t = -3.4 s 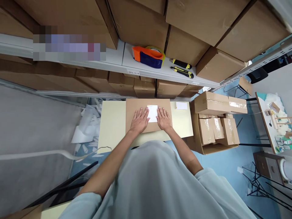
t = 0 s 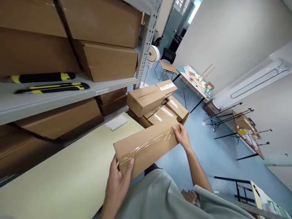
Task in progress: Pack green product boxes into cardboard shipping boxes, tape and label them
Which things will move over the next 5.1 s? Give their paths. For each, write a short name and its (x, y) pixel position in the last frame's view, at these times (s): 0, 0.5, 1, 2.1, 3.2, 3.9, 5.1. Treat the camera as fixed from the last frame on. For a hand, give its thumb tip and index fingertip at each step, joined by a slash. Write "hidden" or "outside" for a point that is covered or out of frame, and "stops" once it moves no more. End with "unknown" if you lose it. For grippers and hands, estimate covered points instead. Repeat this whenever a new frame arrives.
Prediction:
taped cardboard box with white label: (147, 146) (167, 111) (177, 96) (179, 94) stops
left hand: (131, 158)/(122, 150) (163, 114)/(155, 112) (176, 100)/(171, 96) (144, 144)/(137, 147) unknown
right hand: (174, 127)/(174, 123) (183, 96)/(181, 95) (187, 87)/(187, 87) (169, 116)/(169, 111) unknown

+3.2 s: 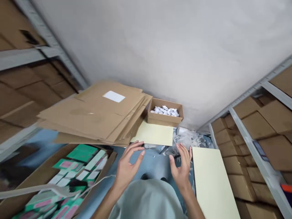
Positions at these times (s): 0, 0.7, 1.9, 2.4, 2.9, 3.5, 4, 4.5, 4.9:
green and pink product box: hidden outside outside outside outside outside outside (78, 204) (158, 194)
left hand: (142, 152)/(143, 150) (54, 199)/(60, 198) unknown
right hand: (171, 156)/(174, 146) (103, 159)/(93, 155) unknown

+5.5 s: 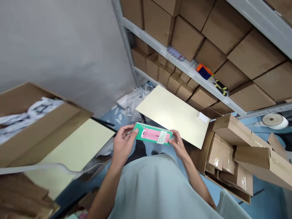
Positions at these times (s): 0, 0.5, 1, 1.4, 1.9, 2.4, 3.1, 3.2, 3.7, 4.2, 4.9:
green and pink product box: (153, 134) (146, 113) (160, 103) (165, 100) (159, 94) (152, 96) (150, 99) (150, 99) (156, 98) stops
left hand: (137, 129)/(133, 128) (142, 100)/(141, 101) (161, 97)/(158, 93) (167, 95)/(165, 91) (161, 91)/(162, 88) (156, 93)/(159, 90) (154, 97)/(158, 91) (155, 97)/(158, 90) (152, 96)/(154, 97) (152, 99)/(154, 97) (152, 100)/(155, 100)
right hand: (168, 140)/(170, 132) (152, 125)/(158, 127) (160, 114)/(164, 117) (164, 110)/(167, 115) (154, 104)/(159, 110) (144, 106)/(151, 112) (139, 109)/(149, 112) (138, 109)/(152, 108) (148, 104)/(159, 106) (148, 105)/(161, 107) (151, 105)/(160, 108)

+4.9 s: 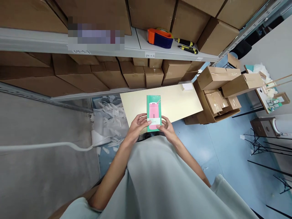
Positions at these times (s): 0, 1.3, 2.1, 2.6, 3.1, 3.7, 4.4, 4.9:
left hand: (151, 121)/(147, 115) (151, 124)/(149, 119) (148, 123)/(144, 115) (150, 124)/(146, 117) (154, 127)/(144, 116) (153, 127)/(147, 119) (152, 124)/(147, 115) (153, 123)/(146, 114)
right hand: (156, 126)/(159, 117) (153, 118)/(159, 113) (151, 117)/(159, 110) (152, 120)/(158, 113) (149, 121)/(160, 111) (154, 122)/(160, 115) (155, 119)/(159, 112) (151, 118)/(159, 109)

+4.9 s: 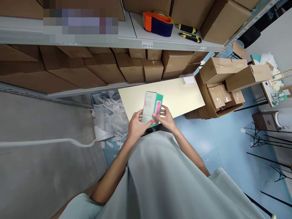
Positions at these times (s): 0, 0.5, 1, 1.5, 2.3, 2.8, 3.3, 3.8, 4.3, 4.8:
green and pink product box: (152, 109) (152, 111) (147, 111) (151, 112) (139, 103) (132, 98) (133, 95) stops
left hand: (154, 120)/(146, 110) (151, 125)/(150, 114) (146, 120)/(138, 109) (144, 124)/(143, 111) (137, 109)/(133, 109) (133, 108)/(129, 110) (124, 205)/(125, 200) outside outside outside
right hand: (151, 115)/(160, 105) (151, 119)/(158, 102) (150, 118)/(151, 111) (156, 99)/(157, 101) (141, 90)/(143, 90) (130, 83)/(131, 83) (127, 126)/(123, 123) outside outside outside

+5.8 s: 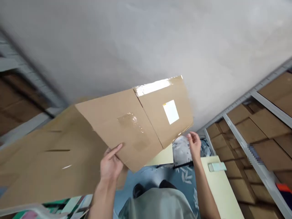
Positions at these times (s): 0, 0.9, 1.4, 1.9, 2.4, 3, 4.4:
foldable cardboard box with white label: (141, 120) (242, 194) (230, 203) (230, 205) (238, 215) (252, 217) (244, 203)
left hand: (122, 144)/(120, 143) (236, 173)/(230, 168) (230, 179)/(227, 174) (232, 181)/(230, 176) (242, 186)/(235, 181) (248, 189)/(249, 186) (246, 194)/(241, 193)
right hand: (189, 135)/(189, 134) outside outside outside outside outside outside

